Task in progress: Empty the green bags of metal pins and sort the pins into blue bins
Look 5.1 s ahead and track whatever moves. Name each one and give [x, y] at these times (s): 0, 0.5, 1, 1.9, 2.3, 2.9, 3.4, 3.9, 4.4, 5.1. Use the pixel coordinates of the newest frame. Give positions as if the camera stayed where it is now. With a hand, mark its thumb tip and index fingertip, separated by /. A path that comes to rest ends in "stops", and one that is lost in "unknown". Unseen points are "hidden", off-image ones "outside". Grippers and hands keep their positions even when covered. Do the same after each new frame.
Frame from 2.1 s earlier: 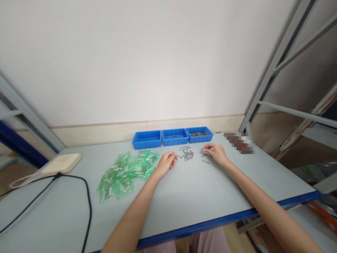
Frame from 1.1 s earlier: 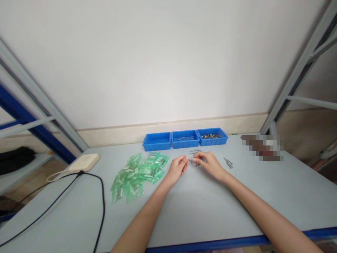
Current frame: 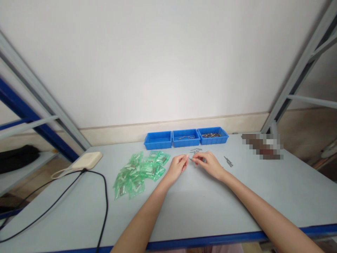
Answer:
metal pin: [190, 158] [193, 149] hidden hidden hidden hidden hidden hidden hidden hidden
metal pin: hidden hidden [217, 160] [191, 158] [193, 158] [194, 159] [192, 159] [192, 157] [194, 160] [191, 159]
left hand: [190, 154]/[187, 166] [183, 151]/[182, 163] [187, 153]/[184, 166] [188, 156]/[188, 164] [192, 158]/[192, 165] [191, 156]/[191, 165] [189, 155]/[190, 162] [190, 155]/[190, 162] [191, 156]/[190, 165] [187, 155]/[186, 165]
right hand: [193, 159]/[192, 164] [193, 145]/[192, 151] [215, 156]/[217, 155] [193, 157]/[192, 159] [197, 156]/[196, 156] [197, 156]/[197, 157] [194, 159]/[195, 158] [195, 158]/[196, 159] [196, 157]/[196, 158] [195, 160]/[195, 160]

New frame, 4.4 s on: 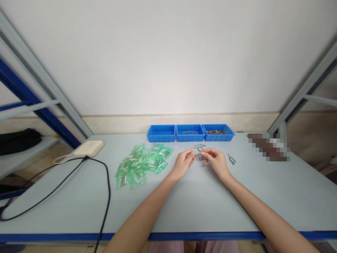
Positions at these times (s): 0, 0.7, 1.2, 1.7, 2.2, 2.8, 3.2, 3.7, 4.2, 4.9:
metal pin: [197, 155] [195, 155] [191, 124] hidden hidden hidden hidden hidden hidden hidden
left hand: [196, 151]/[193, 161] [191, 150]/[189, 160] [185, 151]/[186, 161] [186, 152]/[186, 161] [198, 155]/[195, 164] [197, 152]/[194, 160] [196, 150]/[192, 158] [195, 150]/[193, 157] [194, 149]/[192, 156] [196, 151]/[192, 159]
right hand: [200, 152]/[200, 154] [199, 156]/[199, 156] [191, 125]/[191, 127] [196, 157]/[197, 158] [197, 156]/[197, 156] [199, 154]/[199, 155] [199, 154]/[198, 154] [200, 152]/[197, 156] [199, 153]/[198, 161] [199, 154]/[201, 163]

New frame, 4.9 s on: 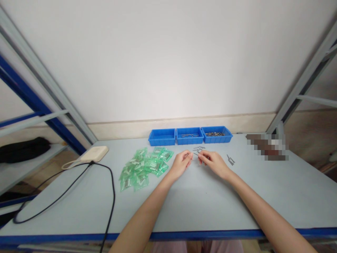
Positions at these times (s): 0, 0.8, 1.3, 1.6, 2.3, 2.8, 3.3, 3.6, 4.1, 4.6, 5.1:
metal pin: hidden hidden hidden hidden hidden hidden hidden hidden [230, 160] [230, 158] [221, 154]
left hand: [194, 153]/[191, 161] [193, 154]/[193, 153] [189, 160]/[195, 157] [190, 160]/[194, 161] [192, 158]/[194, 161] [193, 158]/[194, 161] [193, 160]/[195, 161] [193, 159]/[195, 162] [192, 160]/[195, 162] [191, 162]/[196, 163] [190, 163]/[196, 164]
right hand: [199, 156]/[200, 164] [255, 127]/[250, 130] [252, 134]/[250, 134] [273, 132]/[266, 136] [277, 138]/[268, 141] [272, 140]/[264, 142] [272, 140]/[265, 142] [278, 138]/[269, 137] [246, 150]/[246, 151] [235, 159]/[234, 158] [224, 155]/[223, 156]

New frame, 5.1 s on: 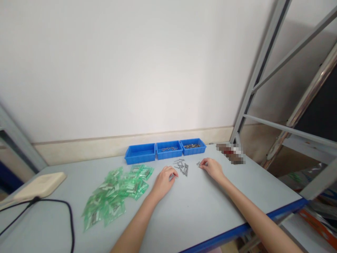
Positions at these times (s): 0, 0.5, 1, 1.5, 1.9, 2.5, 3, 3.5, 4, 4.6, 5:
metal pin: [199, 165] [175, 170] [177, 170] [177, 169] [177, 169] [177, 170] [177, 170] [177, 168] [183, 135] hidden hidden
left hand: [171, 178]/[178, 179] [175, 167]/[175, 175] stops
right hand: [202, 166]/[201, 167] [177, 170]/[176, 171] [179, 169]/[178, 170] [179, 167]/[179, 172] [178, 168]/[179, 174] [178, 169]/[180, 174] [178, 170]/[179, 173] [180, 168]/[184, 176] [183, 135]/[182, 136] [249, 163]/[244, 161] [245, 162]/[240, 162]

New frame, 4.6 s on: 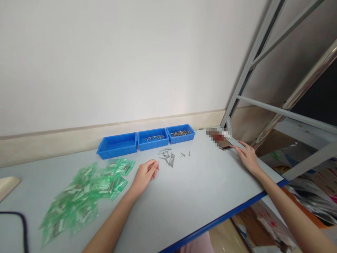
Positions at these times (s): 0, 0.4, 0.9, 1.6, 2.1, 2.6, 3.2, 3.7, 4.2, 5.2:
metal pin: [183, 155] [183, 155] [183, 155] [183, 155] [183, 155] [183, 155] [182, 157] [156, 163] [158, 162] [159, 162]
right hand: [237, 150]/[232, 147] [233, 148]/[228, 148] [226, 131]/[225, 128] [207, 133]/[216, 129] [207, 135]/[216, 131] unknown

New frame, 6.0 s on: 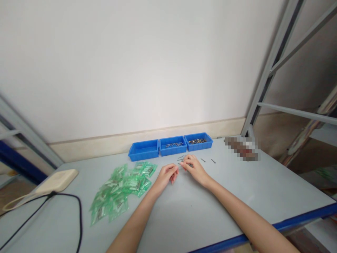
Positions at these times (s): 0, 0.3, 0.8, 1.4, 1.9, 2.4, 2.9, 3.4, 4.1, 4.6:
metal pin: [179, 164] [179, 166] [176, 149] hidden hidden hidden hidden hidden hidden hidden
metal pin: [203, 160] [203, 160] [203, 160] [203, 160] [191, 163] [179, 167] [177, 166] [178, 169] [179, 171] [181, 169]
left hand: [179, 166]/[178, 174] [179, 166]/[178, 174] [174, 161]/[176, 172] [176, 163]/[178, 172] [176, 164]/[178, 173] [180, 168]/[179, 175] [179, 167]/[176, 176] [179, 168]/[177, 177] [181, 172]/[177, 184] [181, 168]/[178, 177]
right hand: [180, 164]/[183, 172] [179, 164]/[181, 168] [176, 146]/[178, 153] [206, 161]/[207, 159] [193, 162]/[193, 163] [183, 165]/[183, 165] [181, 167]/[181, 166] [181, 167]/[184, 174] [183, 171]/[185, 174] [183, 169]/[184, 171]

